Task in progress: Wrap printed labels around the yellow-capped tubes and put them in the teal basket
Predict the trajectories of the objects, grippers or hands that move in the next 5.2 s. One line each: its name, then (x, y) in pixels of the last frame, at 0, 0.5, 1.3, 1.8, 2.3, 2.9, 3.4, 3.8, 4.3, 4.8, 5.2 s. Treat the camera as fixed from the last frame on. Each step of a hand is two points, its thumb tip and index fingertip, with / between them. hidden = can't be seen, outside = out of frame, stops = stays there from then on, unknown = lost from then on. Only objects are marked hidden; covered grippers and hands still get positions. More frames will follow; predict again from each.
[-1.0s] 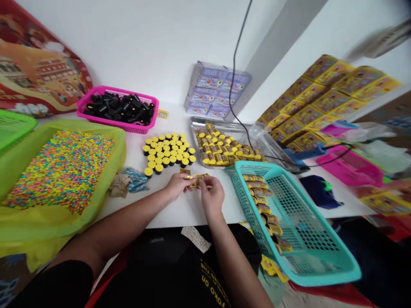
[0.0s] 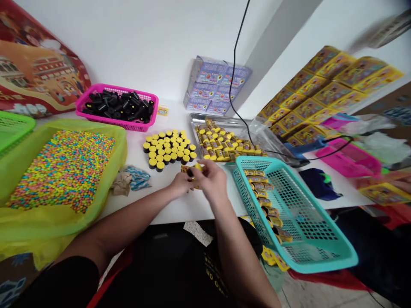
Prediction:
black tube with yellow cap: (194, 170) (210, 186) (208, 193) (216, 191) (214, 192) (210, 190) (209, 188) (209, 188) (208, 185) stops
yellow printed label: (198, 181) (201, 185) (204, 186) (206, 189) (207, 193) (205, 194) (203, 193) (203, 191) (201, 190) (199, 191) (198, 187)
right hand: (190, 168)/(194, 163) (211, 181)/(212, 180) (208, 188)/(205, 186) (219, 188)/(215, 182) (215, 188)/(214, 185) (211, 185)/(212, 183) (209, 184)/(213, 184) (209, 183)/(214, 184) (208, 185)/(213, 184) (208, 192)/(210, 187) (205, 193)/(208, 184)

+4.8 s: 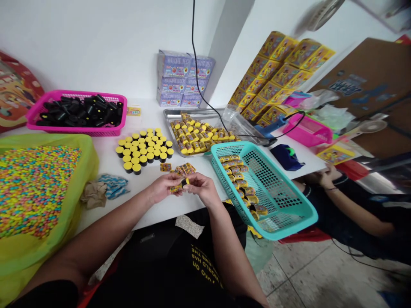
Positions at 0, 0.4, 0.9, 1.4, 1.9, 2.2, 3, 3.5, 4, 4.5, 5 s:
yellow printed label: (177, 187) (176, 183) (179, 184) (176, 184) (181, 173) (180, 175) (179, 174) (178, 175) (179, 175) (181, 174) (179, 177)
left hand: (184, 180)/(182, 182) (182, 178)/(181, 179) (184, 181)/(180, 181) (181, 176)/(180, 176) (178, 173)/(179, 171) (177, 172)/(179, 171) (178, 170)/(182, 173) (177, 168)/(181, 173) (178, 170)/(179, 174) (179, 172)/(181, 173) (179, 175)/(184, 175)
right hand: (184, 187)/(187, 181) (182, 187)/(185, 178) (181, 189)/(183, 180) (177, 183)/(178, 174) (178, 182)/(180, 171) (178, 181)/(178, 173) (180, 182)/(180, 173) (178, 182)/(179, 173) (180, 181)/(177, 175) stops

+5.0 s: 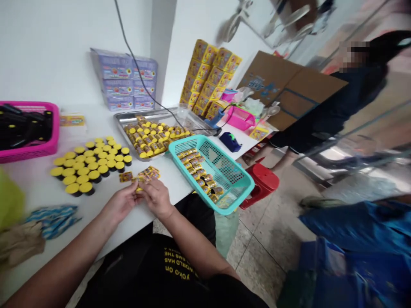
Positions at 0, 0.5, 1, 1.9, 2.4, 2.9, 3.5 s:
right hand: (141, 189)/(137, 184) (140, 189)/(139, 183) (142, 188)/(141, 180) (140, 187)/(139, 181) (142, 189)/(138, 187) (143, 187)/(140, 183) (143, 187)/(144, 178)

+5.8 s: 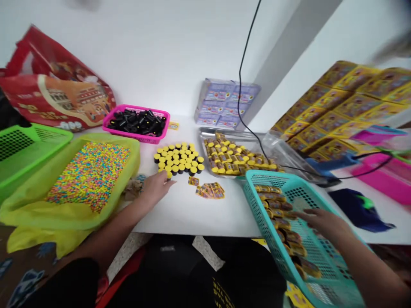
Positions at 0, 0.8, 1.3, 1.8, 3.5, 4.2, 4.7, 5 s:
black tube with yellow cap: (169, 175) (169, 175) (169, 175) (169, 175) hidden hidden (184, 168) (202, 190)
yellow printed label: (193, 181) (195, 180) (198, 182) (201, 186) hidden hidden hidden (192, 193)
left hand: (174, 182)/(167, 183) (191, 186)/(196, 182) unknown

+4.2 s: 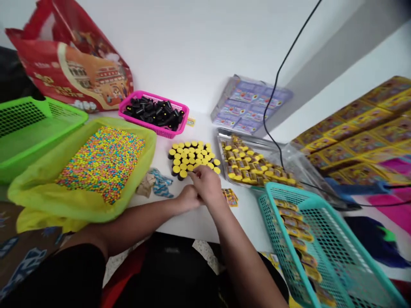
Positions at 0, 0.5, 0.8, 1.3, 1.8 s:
black tube with yellow cap: hidden (204, 169) (222, 196) stops
right hand: (190, 172)/(192, 173) (199, 170)/(203, 167) (226, 191)/(228, 192) (223, 192)/(225, 192) (221, 192)/(219, 188)

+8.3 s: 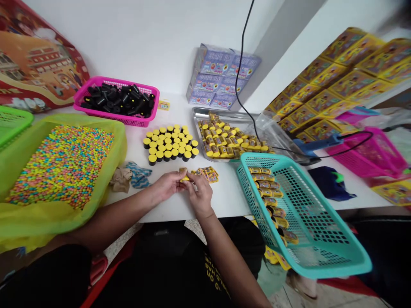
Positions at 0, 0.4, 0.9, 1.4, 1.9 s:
black tube with yellow cap: (184, 177) (188, 174) (186, 177) (190, 179) (282, 198)
yellow printed label: (183, 173) (188, 170) (185, 172) (192, 178) (281, 198)
right hand: (187, 181)/(185, 174) (190, 180)/(188, 172) (188, 181)/(188, 174) (187, 184)/(189, 176) (292, 204)/(289, 198)

